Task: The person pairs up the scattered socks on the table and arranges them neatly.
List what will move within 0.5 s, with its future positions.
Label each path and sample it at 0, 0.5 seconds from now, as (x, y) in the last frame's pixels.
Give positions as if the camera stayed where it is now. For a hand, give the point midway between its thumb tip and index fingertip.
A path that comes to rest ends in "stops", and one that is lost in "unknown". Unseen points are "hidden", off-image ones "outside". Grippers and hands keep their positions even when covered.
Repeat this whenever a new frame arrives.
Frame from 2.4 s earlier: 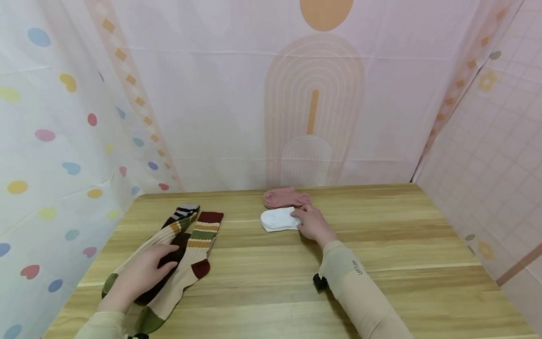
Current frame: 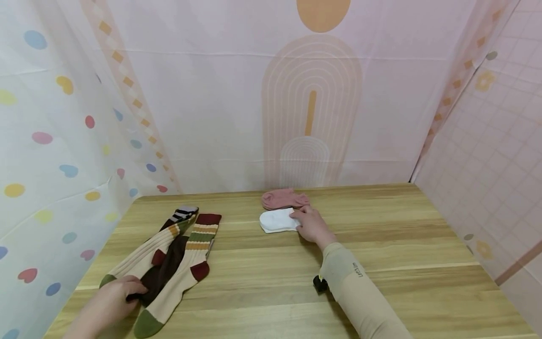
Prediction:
dark brown sock with grey striped cuff: (168, 265) (171, 254)
left hand: (133, 296) (136, 272)

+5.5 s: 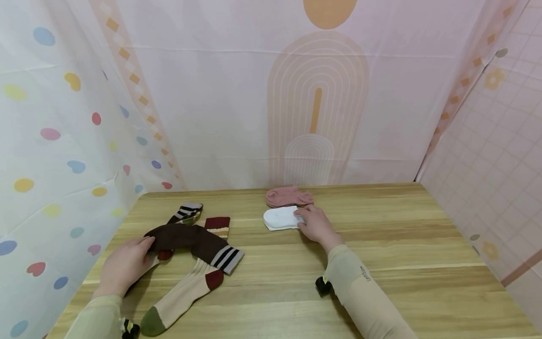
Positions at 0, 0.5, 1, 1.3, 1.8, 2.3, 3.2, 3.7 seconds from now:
left hand: (143, 246) (140, 244) (138, 246) (138, 246) (138, 247) (137, 247) (137, 242) (141, 229)
right hand: (283, 218) (273, 216) (248, 231) (237, 239) (219, 253) (213, 266) (219, 260) (224, 243)

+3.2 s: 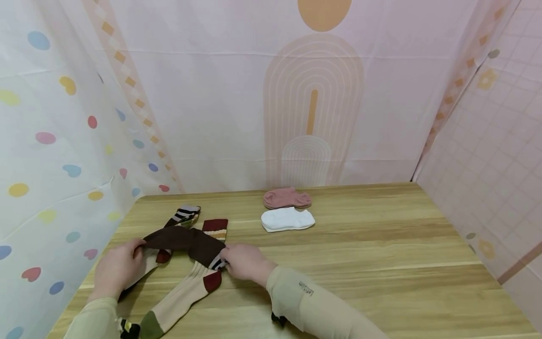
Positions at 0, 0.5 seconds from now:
left hand: (134, 245) (138, 232)
right hand: (217, 262) (222, 245)

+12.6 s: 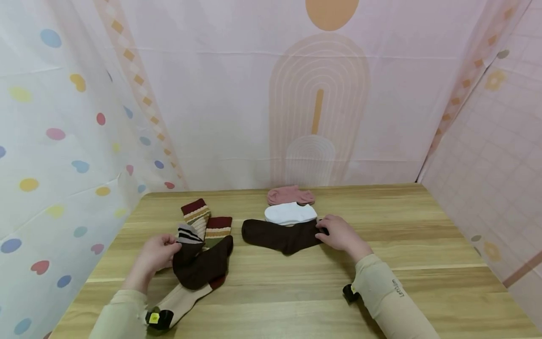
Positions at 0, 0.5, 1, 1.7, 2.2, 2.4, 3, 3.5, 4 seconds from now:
left hand: (170, 245) (156, 243) (171, 235) (176, 240) stops
right hand: (304, 230) (303, 230) (297, 228) (255, 236) (241, 237) (235, 238) (223, 236) (219, 240) (222, 247)

